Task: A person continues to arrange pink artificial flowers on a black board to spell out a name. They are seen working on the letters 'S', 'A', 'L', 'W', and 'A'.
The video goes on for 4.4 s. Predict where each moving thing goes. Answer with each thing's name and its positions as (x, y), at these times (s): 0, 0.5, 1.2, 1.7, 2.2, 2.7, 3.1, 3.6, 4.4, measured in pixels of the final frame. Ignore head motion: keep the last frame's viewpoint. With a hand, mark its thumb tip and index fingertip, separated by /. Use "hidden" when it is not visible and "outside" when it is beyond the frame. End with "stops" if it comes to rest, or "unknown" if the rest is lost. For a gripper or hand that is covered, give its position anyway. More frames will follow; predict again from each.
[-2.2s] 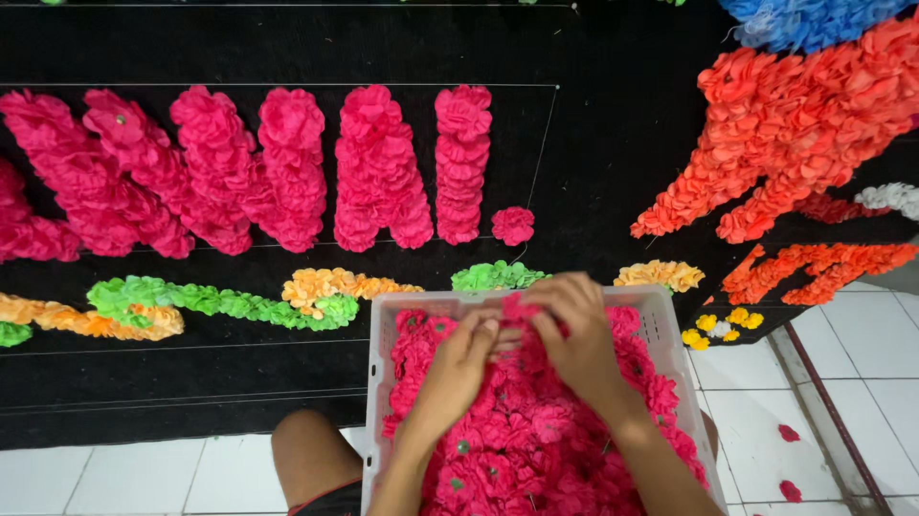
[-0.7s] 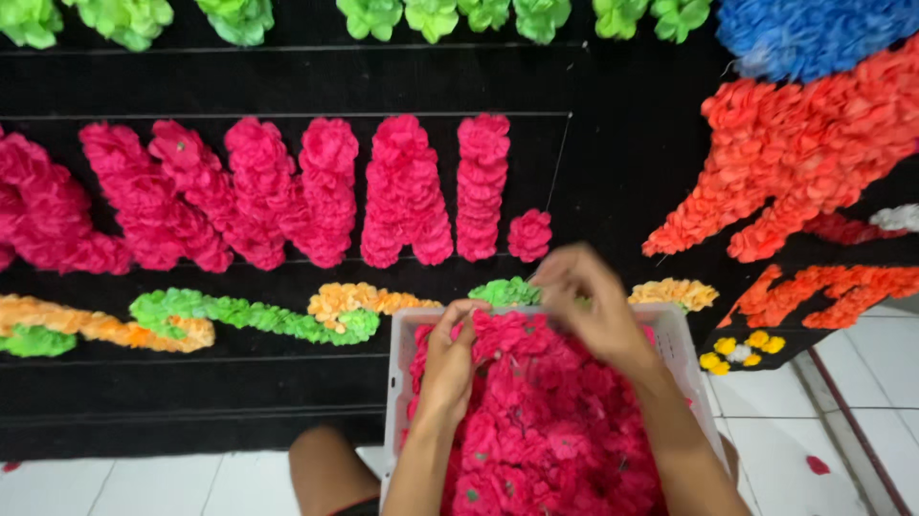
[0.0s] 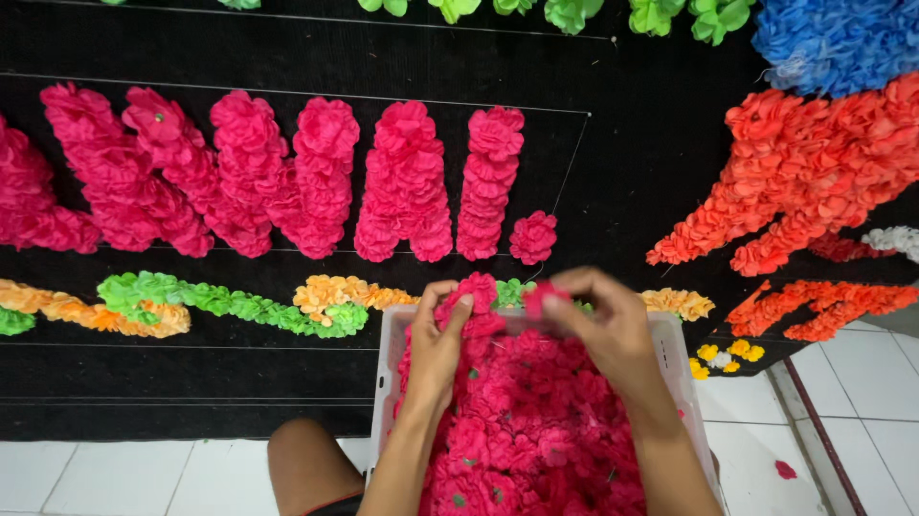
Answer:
pink artificial flower: (544, 300) (539, 214) (539, 214) hidden hidden hidden hidden hidden hidden
pink artificial flower: (475, 294) (497, 290) (552, 253) (546, 192) hidden hidden hidden hidden hidden
pink artificial flower: hidden hidden (485, 277) (501, 284) (554, 209) (549, 189) (549, 185) (549, 185) hidden
pink artificial flower: hidden hidden hidden hidden hidden (490, 304) (508, 295) (540, 305) (552, 177)
left hand: (466, 296)/(463, 288) (496, 295)/(493, 273) (495, 273)/(492, 253) (507, 285)/(503, 263) (509, 286)/(511, 265) (467, 263)/(478, 253) (466, 266)/(478, 255) (523, 320)/(523, 295) (494, 278)/(486, 269)
right hand: (543, 303)/(547, 294) (540, 212)/(547, 206) (556, 256)/(557, 240) (548, 199)/(561, 196) (551, 221)/(559, 210) (553, 198)/(570, 196) (526, 300)/(526, 286) (558, 292)/(560, 285) (552, 191)/(559, 179)

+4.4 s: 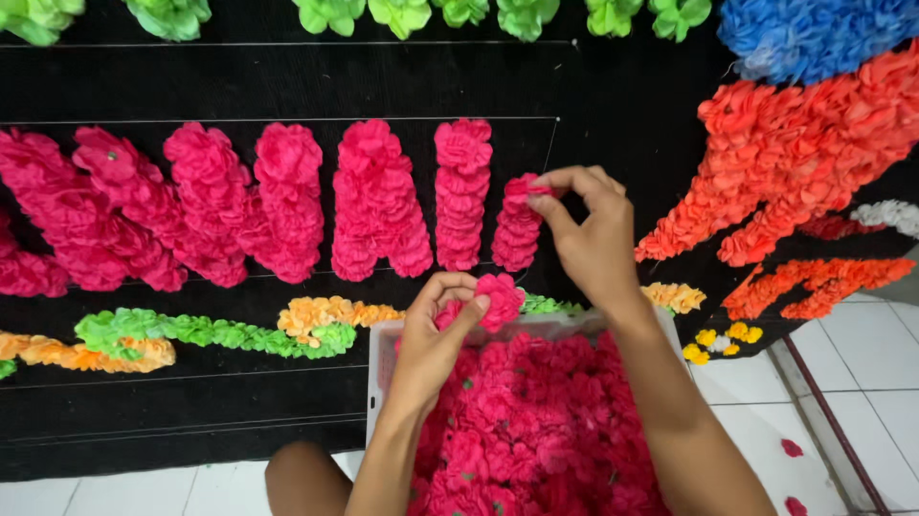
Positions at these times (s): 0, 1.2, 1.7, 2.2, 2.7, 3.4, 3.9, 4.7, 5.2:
pink artificial flower: (497, 300) (537, 178) (535, 164) hidden hidden hidden hidden hidden hidden
pink artificial flower: hidden (471, 278) (551, 233) (535, 173) (541, 145) stops
pink artificial flower: hidden hidden (491, 283) (494, 309) (497, 333) (493, 254) (509, 242) (504, 243) hidden
pink artificial flower: hidden hidden hidden hidden hidden hidden (468, 358) (512, 297) (504, 226)
pink artificial flower: hidden hidden hidden hidden hidden hidden hidden (418, 335) (452, 348)
left hand: (477, 296)/(470, 286) (482, 277)/(478, 264) (522, 274)/(513, 216) (527, 272)/(532, 196) (478, 303)/(493, 282) (530, 443)/(520, 424) (474, 367)/(465, 353) (437, 331)/(433, 316) (458, 353)/(453, 328)
right hand: (529, 204)/(534, 192) (540, 174)/(548, 167) (546, 221)/(550, 219) (538, 170)/(543, 155) (514, 309)/(514, 305) (499, 252)/(501, 243) (518, 240)/(531, 243) (515, 299)/(517, 286) (509, 226)/(521, 225)

